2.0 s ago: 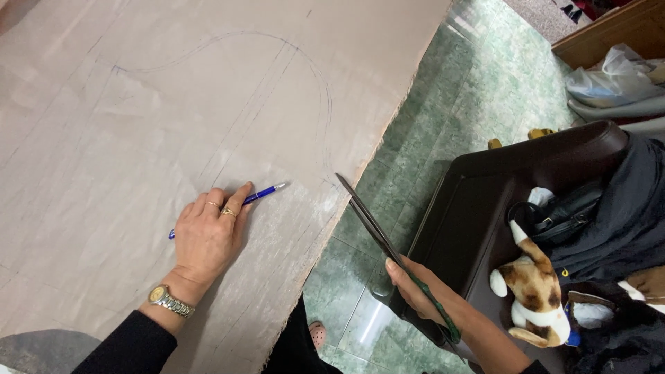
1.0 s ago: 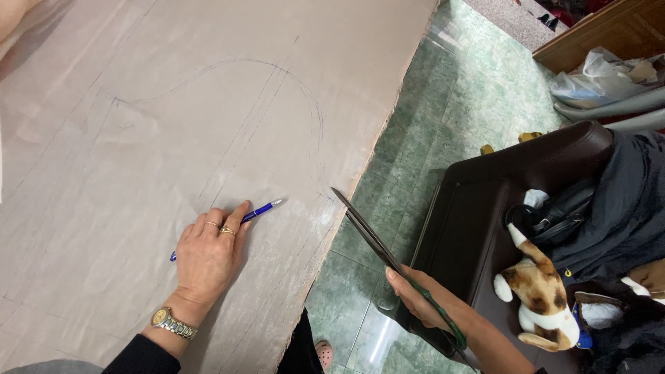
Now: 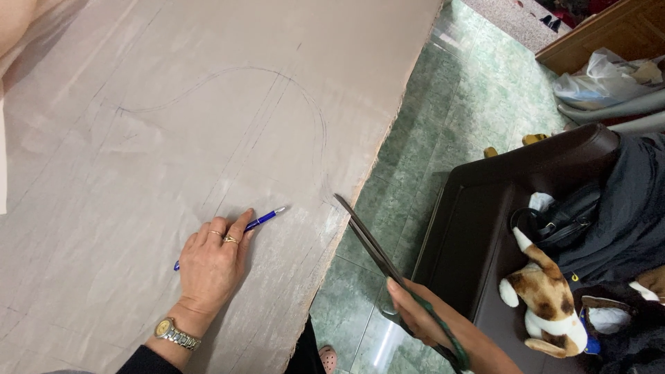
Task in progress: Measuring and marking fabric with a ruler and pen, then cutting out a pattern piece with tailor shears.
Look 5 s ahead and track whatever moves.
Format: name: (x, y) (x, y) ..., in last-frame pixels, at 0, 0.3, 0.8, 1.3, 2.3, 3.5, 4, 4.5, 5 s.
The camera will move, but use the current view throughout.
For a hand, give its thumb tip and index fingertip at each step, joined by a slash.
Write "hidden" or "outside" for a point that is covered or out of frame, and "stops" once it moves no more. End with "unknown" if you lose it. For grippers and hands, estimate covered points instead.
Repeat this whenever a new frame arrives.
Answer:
green-handled tailor shears: (396, 276) (394, 277) (380, 276) (367, 265) (346, 258) stops
right hand: (416, 263)/(391, 275) (385, 288)/(397, 308) (366, 274)/(384, 305) (355, 281)/(366, 290) (337, 257)/(343, 293) stops

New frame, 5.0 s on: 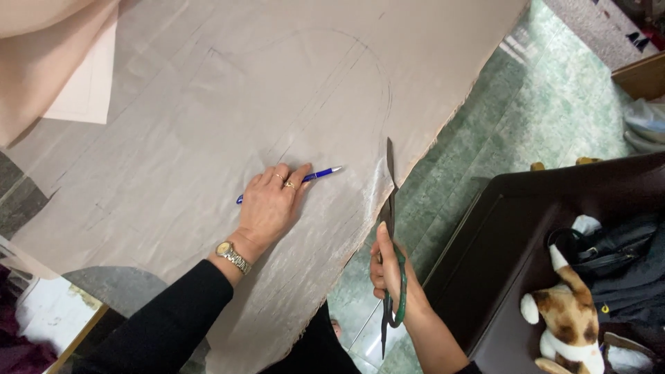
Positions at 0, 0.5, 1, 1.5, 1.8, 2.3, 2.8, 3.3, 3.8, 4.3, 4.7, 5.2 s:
green-handled tailor shears: (390, 229) (390, 227) (390, 225) (386, 216) (384, 216) (379, 204) (379, 202) (384, 191) (397, 180) (399, 175) (412, 163) (415, 182)
left hand: (308, 182)/(307, 166) (308, 182)/(306, 165) (308, 181)/(307, 163) (307, 181)/(307, 163) (307, 181)/(306, 163) (308, 182)/(308, 162) (308, 183)/(308, 162) (308, 182)/(308, 161) (309, 182)/(309, 161) (308, 182)/(309, 160) (308, 182)/(309, 161) (312, 172)/(312, 153)
right hand: (382, 223)/(378, 254) (380, 225)/(377, 257) (379, 224)/(377, 257) (377, 213)/(372, 247) (375, 212)/(372, 248) (372, 204)/(362, 233) (375, 198)/(361, 231) (378, 185)/(365, 219) (390, 173)/(384, 208) (392, 169)/(388, 204) (405, 156)/(398, 192) (415, 175)/(405, 212)

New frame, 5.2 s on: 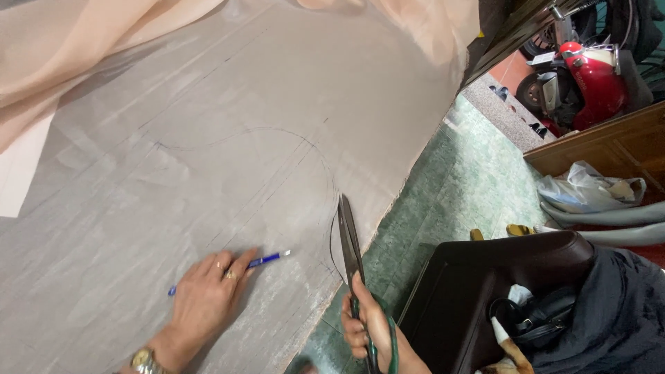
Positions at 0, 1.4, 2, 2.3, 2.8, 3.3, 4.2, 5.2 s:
green-handled tailor shears: (356, 276) (358, 252) (367, 239) (369, 239) (373, 222) (381, 212) (375, 202) (377, 170)
blue ballpoint pen: (232, 269) (243, 220) (242, 221) (240, 222) (240, 224) (240, 224) (240, 225) (241, 231)
left hand: (252, 268)/(254, 247) (259, 219)/(261, 201) (258, 220)/(260, 203) (258, 222)/(260, 204) (259, 224)/(259, 204) (259, 225)/(259, 206) (259, 226)/(260, 207) (261, 231)/(260, 210)
right hand: (357, 269)/(348, 308) (356, 247)/(349, 281) (362, 240)/(362, 270) (365, 238)/(368, 269) (369, 225)/(373, 253) (375, 215)/(381, 237) (377, 202)/(383, 226) (386, 178)/(370, 182)

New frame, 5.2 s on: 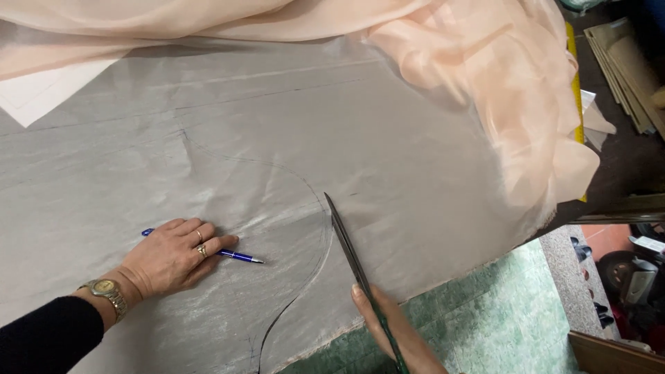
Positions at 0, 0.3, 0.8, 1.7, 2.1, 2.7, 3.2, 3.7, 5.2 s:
green-handled tailor shears: (363, 282) (365, 279) (366, 261) (377, 238) (380, 234) (378, 211) (372, 194) (371, 186) (341, 163)
blue ballpoint pen: (203, 247) (204, 246) (202, 251) (232, 277) (237, 276) (238, 277) (241, 278) stops
left hand: (221, 259)/(235, 238) (221, 257)/(234, 238) (218, 262)/(233, 240) (230, 255)/(253, 230) (243, 258)/(260, 230) (249, 258)/(261, 232) (252, 263)/(262, 232) (249, 262)/(263, 233) (247, 263)/(263, 234)
right hand: (360, 303)/(353, 284) (357, 283)/(372, 299) (364, 270)/(355, 270) (370, 241)/(384, 266) (373, 235)/(393, 259) (372, 219)/(392, 231) (367, 202)/(385, 213) (366, 194)/(386, 204) (340, 169)/(363, 181)

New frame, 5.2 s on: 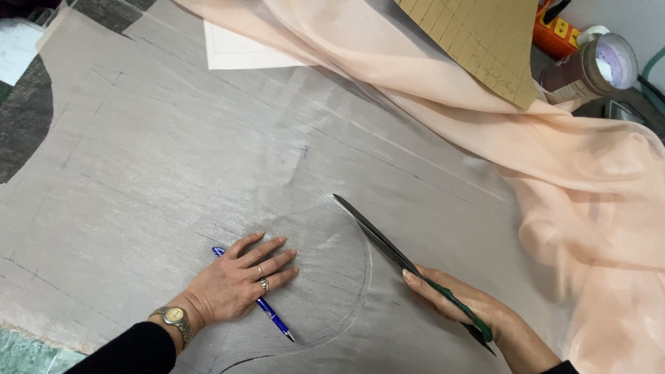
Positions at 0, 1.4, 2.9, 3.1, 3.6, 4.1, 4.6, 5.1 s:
green-handled tailor shears: (408, 268) (381, 261) (334, 247) (325, 241) (317, 238) (304, 223) (302, 220) (305, 218)
blue ballpoint pen: (253, 294) (233, 167) stops
left hand: (265, 281)/(297, 270) (246, 157)/(273, 150) (241, 161)/(270, 152) stops
right hand: (405, 274)/(415, 299) (371, 268)/(392, 288) (321, 248)/(340, 277) (310, 245)/(331, 274) (304, 237)/(317, 268) (291, 218)/(295, 260) (292, 213)/(289, 256) (297, 210)/(292, 253)

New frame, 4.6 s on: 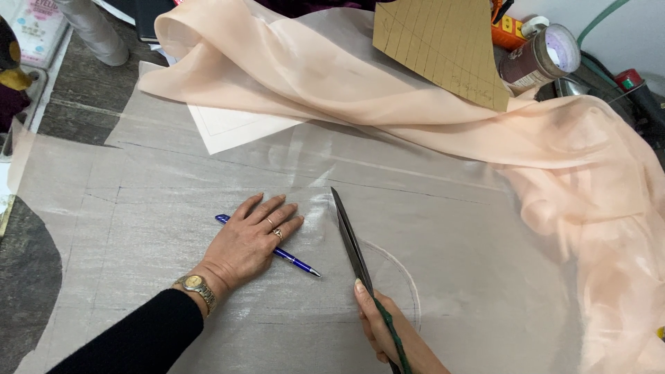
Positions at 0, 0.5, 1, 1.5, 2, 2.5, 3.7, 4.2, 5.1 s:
green-handled tailor shears: (365, 279) (366, 276) (404, 266) (427, 241) (424, 206) (414, 186) (396, 186) (395, 188) (374, 189)
blue ballpoint pen: (269, 246) (269, 246) (311, 292) (334, 289) stops
left hand: (279, 235)/(302, 218) (279, 235)/(303, 218) (321, 279)/(338, 255) (335, 272)/(352, 246) (342, 275)/(355, 248) (347, 272)/(355, 248) stops
right hand: (354, 276)/(366, 317) (357, 271)/(366, 313) (409, 264)/(405, 297) (431, 234)/(435, 267) (427, 204)/(431, 231) (420, 190)/(425, 204) (398, 197)/(417, 196) (394, 200)/(414, 196) (374, 202)/(395, 195)

